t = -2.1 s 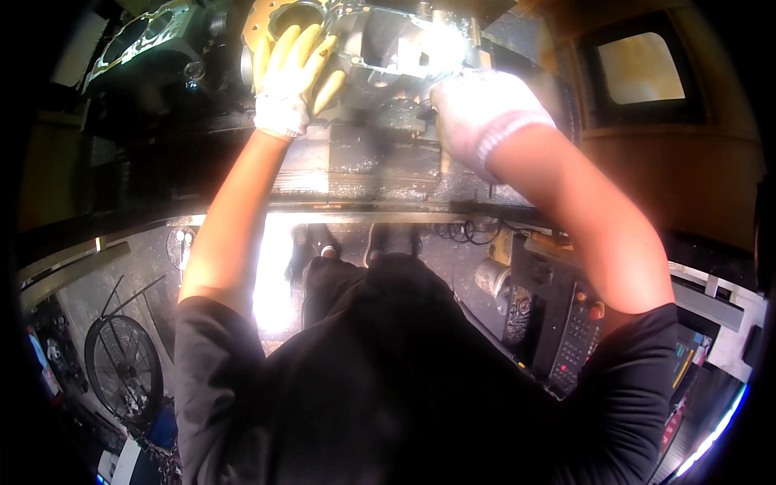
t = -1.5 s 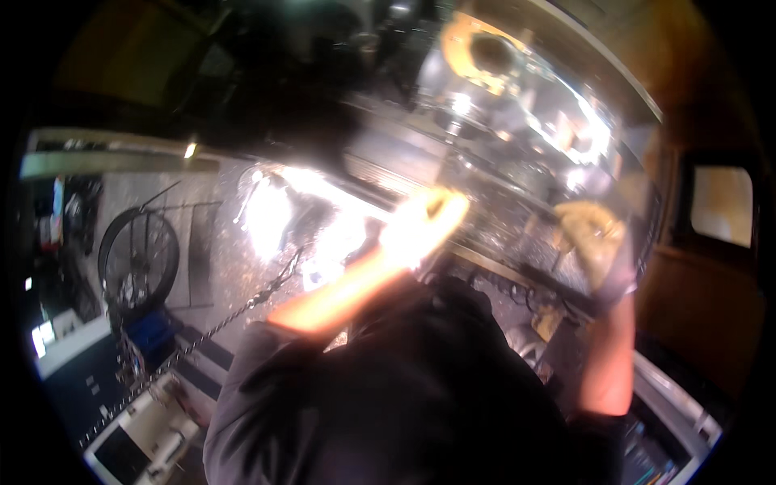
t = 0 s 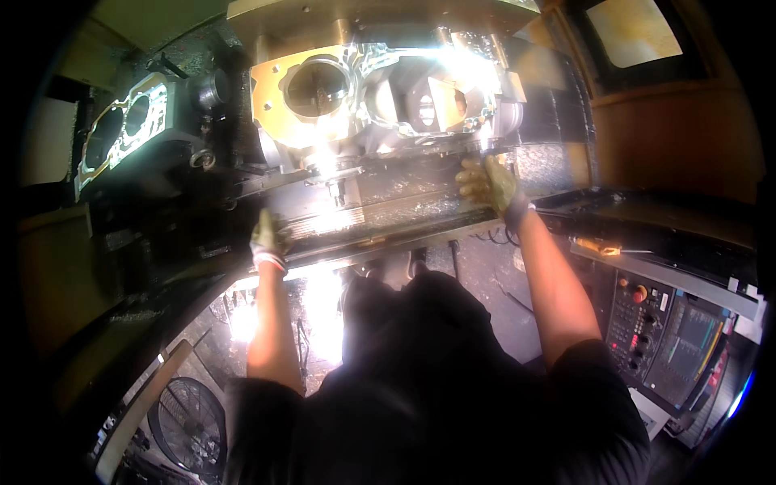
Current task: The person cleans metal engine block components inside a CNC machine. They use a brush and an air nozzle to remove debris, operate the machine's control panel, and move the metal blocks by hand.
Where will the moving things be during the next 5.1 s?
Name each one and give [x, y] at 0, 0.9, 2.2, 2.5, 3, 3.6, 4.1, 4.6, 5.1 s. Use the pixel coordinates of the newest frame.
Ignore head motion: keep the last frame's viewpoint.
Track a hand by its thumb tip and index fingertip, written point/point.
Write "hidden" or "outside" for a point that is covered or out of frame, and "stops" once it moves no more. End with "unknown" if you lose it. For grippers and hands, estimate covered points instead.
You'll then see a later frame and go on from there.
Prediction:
slotted metal clamp plate: [335, 172] [320, 171] [293, 189] [340, 272] [316, 247] hidden hidden hidden hidden
left hand: [277, 212]/[281, 216] [315, 178]/[343, 184] [263, 188]/[246, 178] [301, 264]/[335, 245] [320, 246]/[303, 235] [231, 173]/[224, 170] [218, 174]/[208, 175] [239, 142]/[243, 149] [231, 114]/[248, 105]
right hand: [484, 169]/[471, 166] [457, 149]/[493, 138] [501, 143]/[533, 120] [422, 272]/[415, 209] [340, 282]/[321, 241] [461, 279]/[465, 263] [522, 183]/[513, 175] [519, 108]/[506, 110] [514, 91]/[490, 96]

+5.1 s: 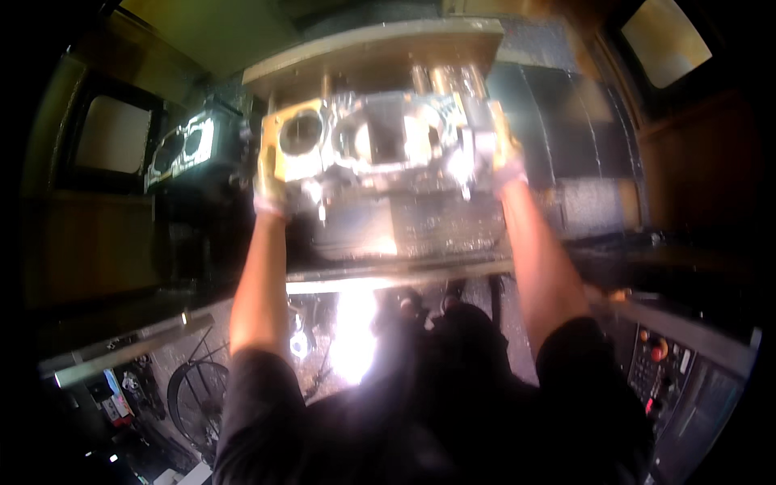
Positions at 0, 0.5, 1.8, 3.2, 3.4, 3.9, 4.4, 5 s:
left hand: [259, 152]/[276, 145] [267, 153]/[276, 149] [267, 168]/[275, 167] [257, 163]/[271, 156] [256, 165]/[268, 167] [252, 164]/[267, 161] [251, 167]/[274, 164] [259, 166]/[274, 172]
right hand: [505, 121]/[488, 130] [505, 120]/[488, 138] [509, 135]/[516, 133] [506, 112]/[507, 100] [515, 132]/[516, 123] [502, 122]/[504, 122] [513, 120]/[509, 128] [512, 128]/[500, 137]

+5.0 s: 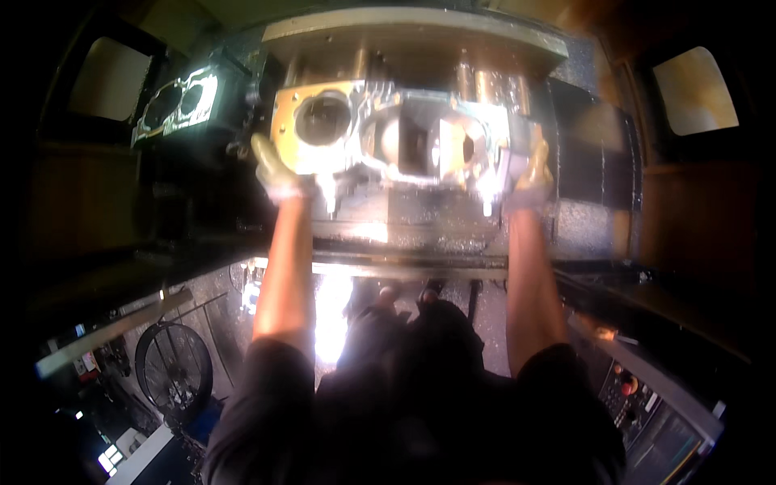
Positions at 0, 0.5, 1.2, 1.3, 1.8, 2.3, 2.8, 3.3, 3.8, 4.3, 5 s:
machined metal engine block: [403, 139] [398, 146] [400, 125] [393, 133] [394, 141] [387, 146] [381, 137] [387, 139] [393, 221] [403, 271] [415, 258]
left hand: [261, 138]/[274, 144] [256, 153]/[266, 150] [269, 130]/[279, 141] [251, 137]/[276, 133] [266, 147]/[277, 150] [292, 168]/[265, 167] [260, 138]/[287, 147] [260, 132]/[279, 129] [300, 231]/[261, 221] [338, 273]/[289, 254] [339, 233]/[351, 243]
right hand: [543, 152]/[524, 154] [543, 151]/[531, 153] [531, 160]/[524, 161] [539, 139]/[526, 134] [544, 150]/[535, 144] [543, 161]/[538, 154] [547, 144]/[527, 145] [543, 145]/[533, 151] [537, 222]/[532, 214] [536, 266]/[555, 250] [525, 248]/[529, 237]

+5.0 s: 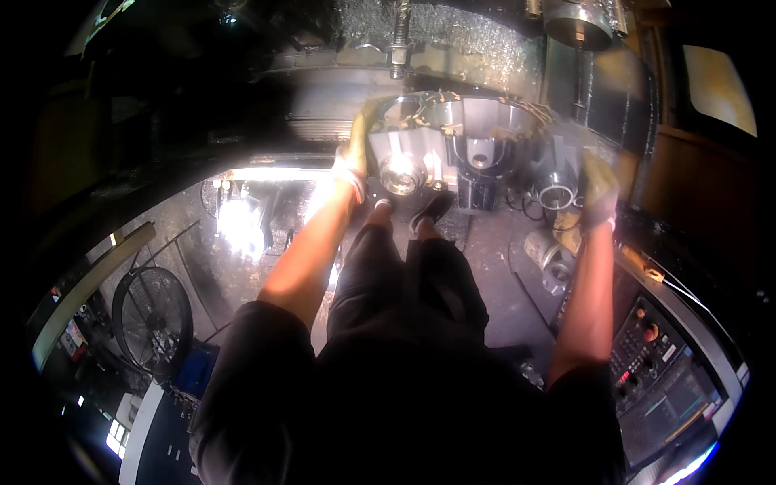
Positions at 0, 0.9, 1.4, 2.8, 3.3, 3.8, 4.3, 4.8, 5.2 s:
machined metal engine block: [473, 148] [431, 138] [417, 150] [411, 137] stops
orange air blow gun: [649, 270] [649, 270] [649, 270] [543, 271] [502, 304] [552, 174] [493, 123] [435, 119] [431, 218]
left hand: [357, 116]/[364, 134] [359, 108]/[358, 111] [342, 103]/[340, 113] [469, 311]/[458, 270] [513, 284]/[498, 264] [317, 312]/[311, 309] [344, 360]/[343, 358] [339, 364]/[338, 363] [337, 359]/[337, 357]
right hand: [586, 160]/[586, 150] [506, 135]/[504, 137] [492, 136]/[485, 135] [498, 287]/[496, 285] [491, 322]/[491, 309] [546, 170]/[538, 181] [482, 117]/[485, 133] [431, 109]/[439, 126] [432, 222]/[441, 226]

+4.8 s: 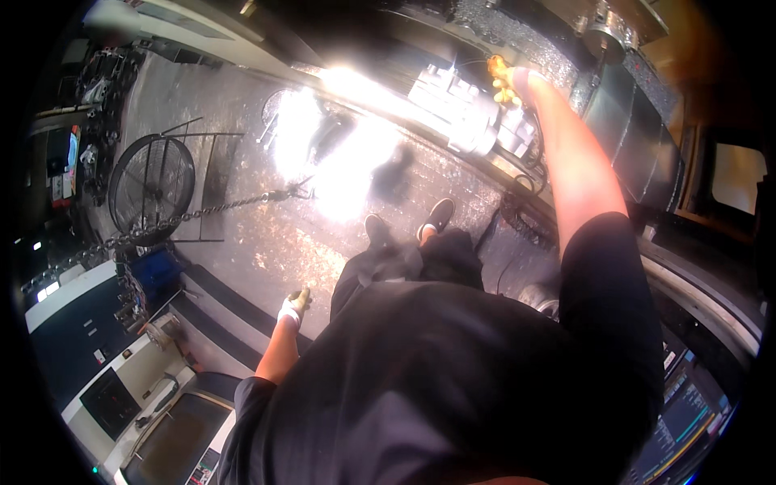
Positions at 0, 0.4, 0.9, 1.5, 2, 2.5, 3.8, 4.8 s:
orange air blow gun: [497, 68] [478, 116] [442, 163] [421, 123] [530, 241] [526, 222] [454, 206] [422, 191]
left hand: [308, 289]/[306, 294] [307, 287]/[307, 291] [292, 276]/[294, 275] [309, 303]/[309, 305] [290, 247]/[289, 248] [308, 252]/[302, 253] [283, 264]/[285, 264] [283, 262]/[287, 263]
right hand: [495, 67]/[497, 83] [473, 129]/[477, 145] [430, 168]/[444, 184] [414, 119]/[425, 145] [531, 253]/[516, 256] [531, 231]/[515, 235] [444, 231]/[456, 237] [412, 212]/[432, 212]

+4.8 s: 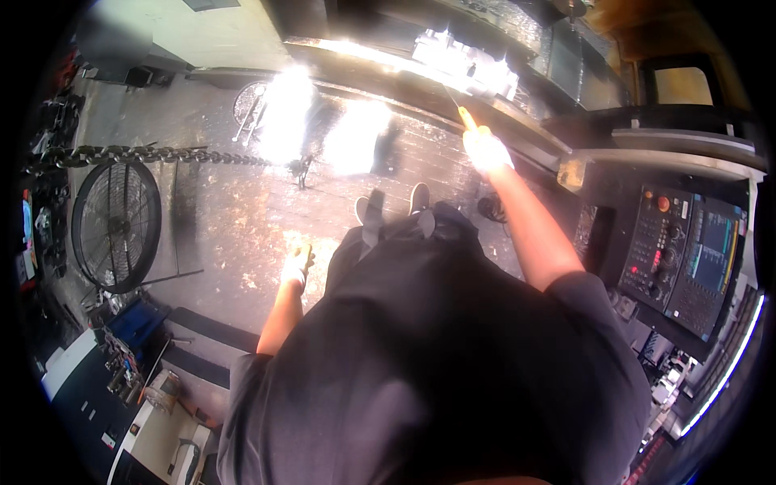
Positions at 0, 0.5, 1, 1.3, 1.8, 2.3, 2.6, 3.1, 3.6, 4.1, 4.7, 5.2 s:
orange air blow gun: [468, 119] [446, 102] [447, 26] [492, 29] [540, 78] [563, 146] [541, 149] [553, 97] [512, 51] [532, 84] [530, 91] [523, 97]
left hand: [309, 245]/[309, 249] [294, 285]/[294, 289] [322, 278]/[323, 281] [333, 320]/[332, 322] [324, 247]/[318, 253] [331, 228]/[322, 233] [326, 219]/[317, 226] [336, 248]/[325, 253] [338, 273]/[332, 276] [341, 235]/[334, 239] [356, 213]/[356, 221] [359, 241]/[360, 251]
right hand: [472, 133]/[481, 136] [452, 117]/[446, 97] [447, 34]/[454, 47] [489, 28]/[488, 38] [539, 89]/[540, 95] [567, 152]/[558, 160] [546, 157]/[537, 163] [550, 98]/[544, 105] [510, 56]/[509, 68] [531, 94]/[523, 102] [526, 100]/[523, 105] [519, 106]/[516, 114]

